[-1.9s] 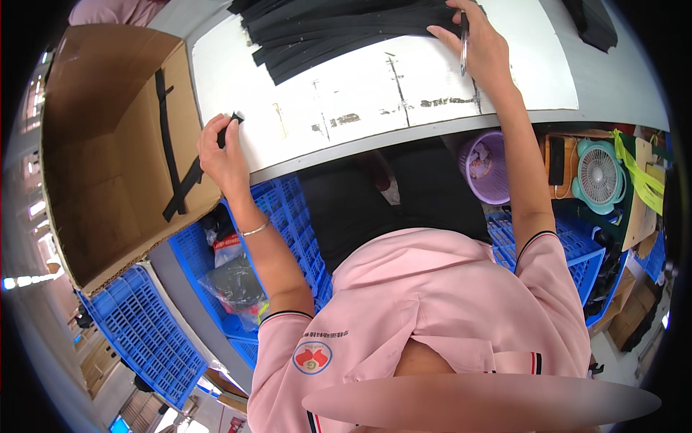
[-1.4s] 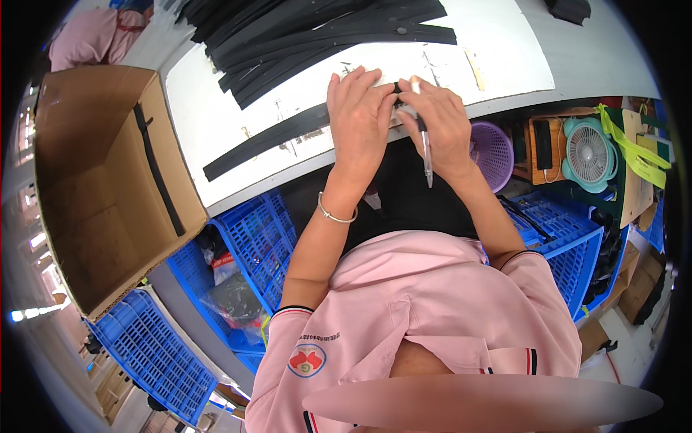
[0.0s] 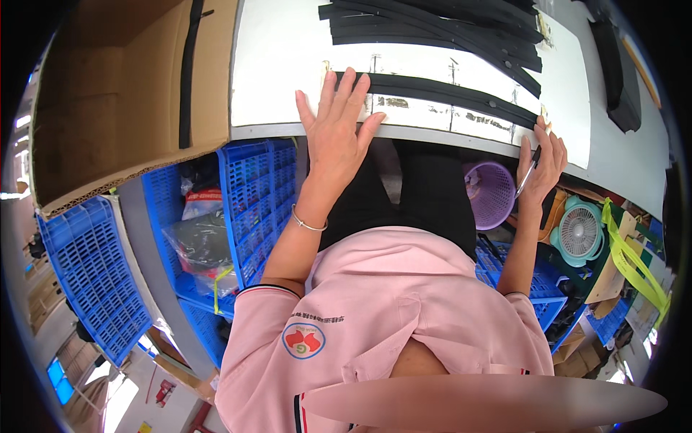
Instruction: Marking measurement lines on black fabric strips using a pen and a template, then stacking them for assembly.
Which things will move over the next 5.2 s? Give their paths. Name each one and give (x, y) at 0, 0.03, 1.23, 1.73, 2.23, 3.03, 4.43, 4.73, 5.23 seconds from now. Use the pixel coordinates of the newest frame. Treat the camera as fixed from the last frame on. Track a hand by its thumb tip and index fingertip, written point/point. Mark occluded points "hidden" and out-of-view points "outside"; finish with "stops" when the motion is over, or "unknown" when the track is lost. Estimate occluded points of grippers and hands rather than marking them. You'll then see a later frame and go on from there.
clear pen with black grip: (532, 166) (533, 165) (425, 65) (415, 81) (466, 117) (501, 101) (551, 138) (551, 131) (539, 127)
left hand: (377, 115)/(365, 79) (377, 114)/(366, 78) (386, 116)/(368, 82) (382, 116)/(365, 83) (377, 117)/(364, 81) (443, 104)/(442, 95) (435, 102)/(437, 96) (445, 103)/(447, 96) (494, 115)/(499, 108)
right hand: (524, 137)/(534, 126) (525, 134)/(535, 124) (385, 73)/(385, 80) (385, 84)/(380, 71) (452, 98)/(456, 84) (465, 86)/(462, 85) (533, 111)/(522, 110) (529, 109)/(520, 110) (517, 107)/(513, 107)

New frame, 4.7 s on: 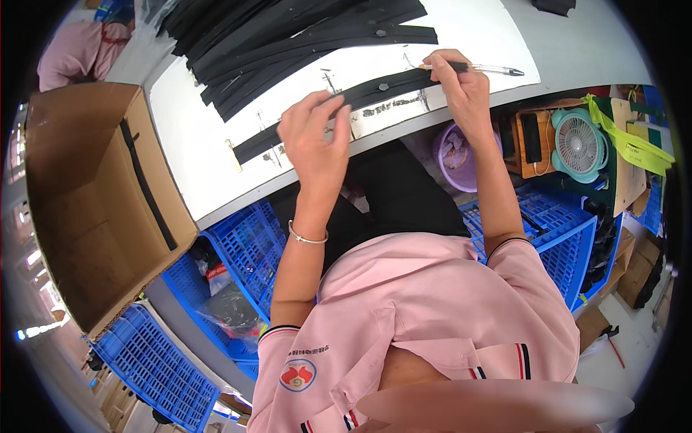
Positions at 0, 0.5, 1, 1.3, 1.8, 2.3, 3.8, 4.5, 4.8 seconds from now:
clear pen with black grip: (472, 67) (459, 71) (461, 70) (468, 73) (458, 81) (398, 40) (468, 123) (322, 89) (308, 95)
black zipper strip: (344, 100) (344, 100) (344, 100) (344, 100) (328, 107) (299, 59) (320, 71) stops
black zipper strip: (143, 186) (143, 186) (143, 186) (143, 186) (148, 188) (140, 178) (343, 102) (331, 107) (331, 107)
left hand: (344, 112)/(341, 104) (402, 90)/(403, 80) (400, 87)/(400, 77) (356, 75)/(353, 63) (139, 147)/(137, 157) (126, 160)/(127, 164) (307, 143)/(297, 124) (300, 154)/(269, 138) (299, 153)/(268, 137)
right hand: (434, 60)/(429, 66) (423, 66)/(421, 67) (425, 71)/(424, 76) (447, 66)/(437, 73) (412, 80)/(418, 59) (372, 39)/(379, 13) (450, 93)/(453, 75) (284, 103)/(283, 105) (274, 112)/(284, 117)

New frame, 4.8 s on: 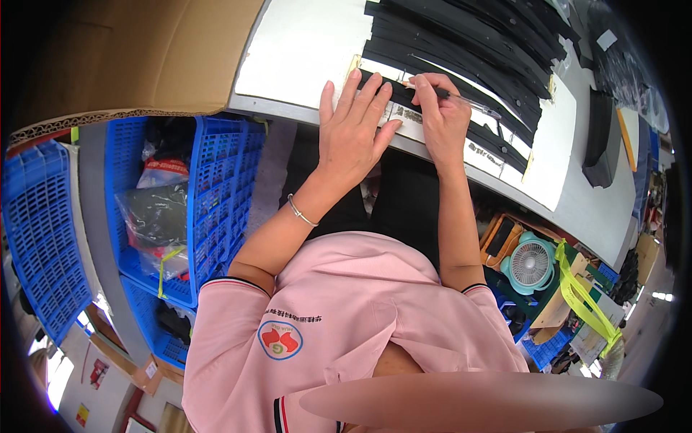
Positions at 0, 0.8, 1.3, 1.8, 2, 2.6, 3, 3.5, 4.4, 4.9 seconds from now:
clear pen with black grip: (454, 99) (445, 100) (512, 140) (504, 138) (501, 138) (498, 139) (538, 169) (534, 164) (526, 161) (538, 197)
left hand: (393, 123)/(388, 89) (394, 122)/(390, 89) (388, 122)/(383, 90) (445, 143)/(454, 121) (442, 139)/(451, 122) (439, 136)/(449, 121) (435, 134)/(446, 121) (492, 155)/(497, 146) (491, 150)/(495, 144) (483, 146)/(507, 100)
right hand: (420, 80)/(413, 89) (410, 90)/(405, 96) (489, 115)/(477, 119) (480, 115)/(470, 118) (478, 114)/(470, 119) (473, 121)/(466, 126) (518, 148)/(508, 149) (520, 143)/(507, 148) (512, 146)/(504, 149) (532, 173)/(522, 169)

